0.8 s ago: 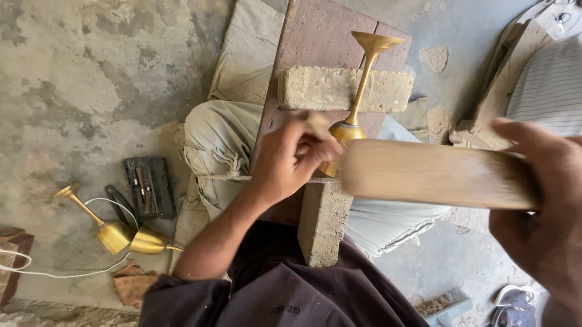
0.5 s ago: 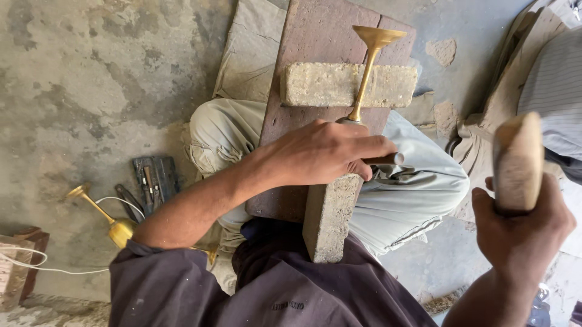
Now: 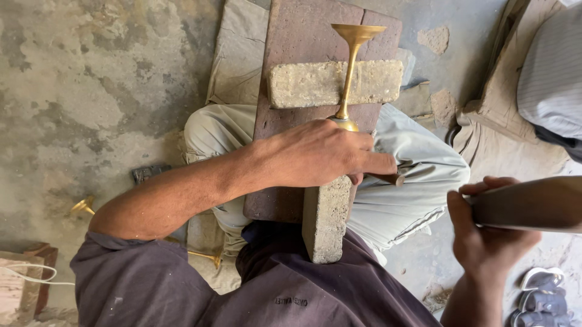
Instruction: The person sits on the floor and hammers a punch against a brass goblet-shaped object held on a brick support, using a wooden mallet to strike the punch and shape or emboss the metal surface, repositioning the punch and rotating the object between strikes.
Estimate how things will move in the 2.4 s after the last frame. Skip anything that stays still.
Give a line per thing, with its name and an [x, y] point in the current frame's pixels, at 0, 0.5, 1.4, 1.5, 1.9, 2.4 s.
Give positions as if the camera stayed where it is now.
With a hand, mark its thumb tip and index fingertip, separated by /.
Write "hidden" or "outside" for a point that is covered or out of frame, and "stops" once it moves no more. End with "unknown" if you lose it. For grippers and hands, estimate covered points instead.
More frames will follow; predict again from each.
wooden paddle mallet: [527, 205] [512, 198] [430, 205] [419, 210] [422, 202] [459, 134]
small metal punch: [387, 176] [376, 173] [268, 149] [263, 164] [326, 149] [378, 136]
left hand: [361, 157]/[396, 162] [356, 173]/[370, 168] [281, 160]/[272, 149] [276, 169]/[264, 158] [336, 164]/[334, 135] [382, 153]/[387, 123]
right hand: [456, 192]/[484, 181] [442, 189]/[463, 181] [406, 210]/[426, 206] [398, 214]/[416, 210] [402, 206]/[415, 196] [426, 172]/[446, 151]

